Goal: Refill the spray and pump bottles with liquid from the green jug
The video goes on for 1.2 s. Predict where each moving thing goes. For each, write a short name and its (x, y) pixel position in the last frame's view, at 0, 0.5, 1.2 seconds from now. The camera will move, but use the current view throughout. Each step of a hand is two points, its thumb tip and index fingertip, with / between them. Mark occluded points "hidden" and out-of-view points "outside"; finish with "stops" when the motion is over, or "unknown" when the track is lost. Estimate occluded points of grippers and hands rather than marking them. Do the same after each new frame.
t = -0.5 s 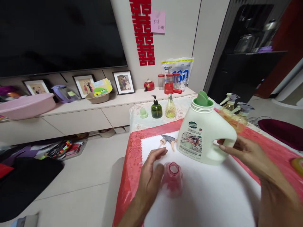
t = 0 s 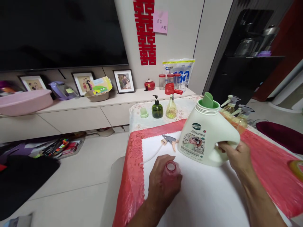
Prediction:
pink translucent spray bottle: (171, 177) (169, 164) (166, 158)
large pale green jug: (205, 132) (205, 133) (223, 142)
left hand: (174, 170)/(174, 159) (174, 166)/(165, 148) (171, 166)/(158, 147)
right hand: (219, 143)/(222, 145) (221, 142)/(223, 145) (253, 154)/(261, 153)

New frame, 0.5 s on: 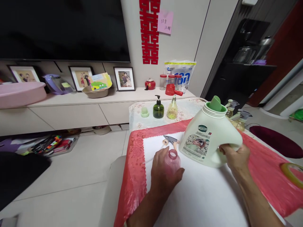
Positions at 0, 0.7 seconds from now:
pink translucent spray bottle: (171, 164) (168, 158)
large pale green jug: (208, 134) (231, 143)
left hand: (177, 166)/(169, 148) (173, 166)/(161, 147)
right hand: (221, 144)/(223, 147) (254, 156)/(260, 155)

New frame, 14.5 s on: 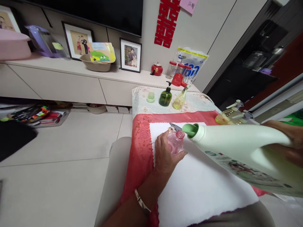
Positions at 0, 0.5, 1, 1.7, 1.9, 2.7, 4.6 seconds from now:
pink translucent spray bottle: (175, 143) (173, 145) (173, 145) (173, 145) (173, 145) (173, 145) (193, 165)
grey and pink trigger spray head: (175, 127) (175, 127) (175, 127) (169, 120) (168, 115) (220, 158) (223, 148)
large pale green jug: hidden (259, 124) (231, 124) (240, 128) stops
left hand: (183, 151)/(170, 130) (161, 137)/(162, 131) (159, 135)/(163, 132) (159, 136)/(157, 131) (153, 137)/(150, 131) (199, 175)/(185, 158) (196, 179)/(191, 148)

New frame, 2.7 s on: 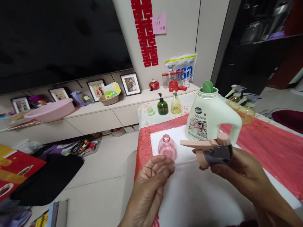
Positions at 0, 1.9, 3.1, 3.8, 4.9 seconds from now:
pink translucent spray bottle: (167, 149) (187, 166) hidden (186, 172) (188, 174)
grey and pink trigger spray head: (215, 154) (219, 142) (185, 150) (181, 151) (181, 153)
left hand: (170, 171)/(163, 159) (192, 180)/(182, 149) unknown
right hand: (209, 164)/(201, 154) (220, 152)/(221, 143) (184, 159)/(181, 150) (188, 159)/(179, 154) (184, 163)/(188, 158)

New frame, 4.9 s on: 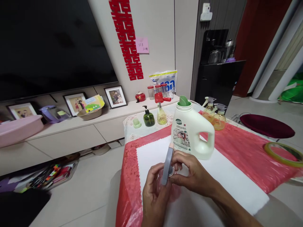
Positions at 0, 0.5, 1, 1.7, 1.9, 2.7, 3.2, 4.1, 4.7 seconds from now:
pink translucent spray bottle: (172, 189) (173, 190) (171, 189) (172, 190) (172, 190) (172, 190) (172, 191) (170, 187) (174, 182)
grey and pink trigger spray head: (168, 166) (168, 167) (168, 166) (170, 167) (170, 166) (171, 170) (170, 172) (172, 171) (175, 159)
left hand: (169, 176)/(166, 166) (173, 170)/(166, 167) (171, 172)/(167, 166) (169, 174)/(164, 162) (169, 173)/(164, 162) (167, 172)/(168, 165) (172, 175)/(167, 165) (176, 181)/(169, 163) (185, 194)/(171, 164)
right hand: (168, 178)/(172, 171) (172, 178)/(171, 172) (172, 175)/(164, 170) (172, 182)/(166, 170) (172, 181)/(166, 170) (172, 173)/(165, 175) (171, 179)/(164, 170) (174, 181)/(168, 170) (176, 170)/(170, 164)

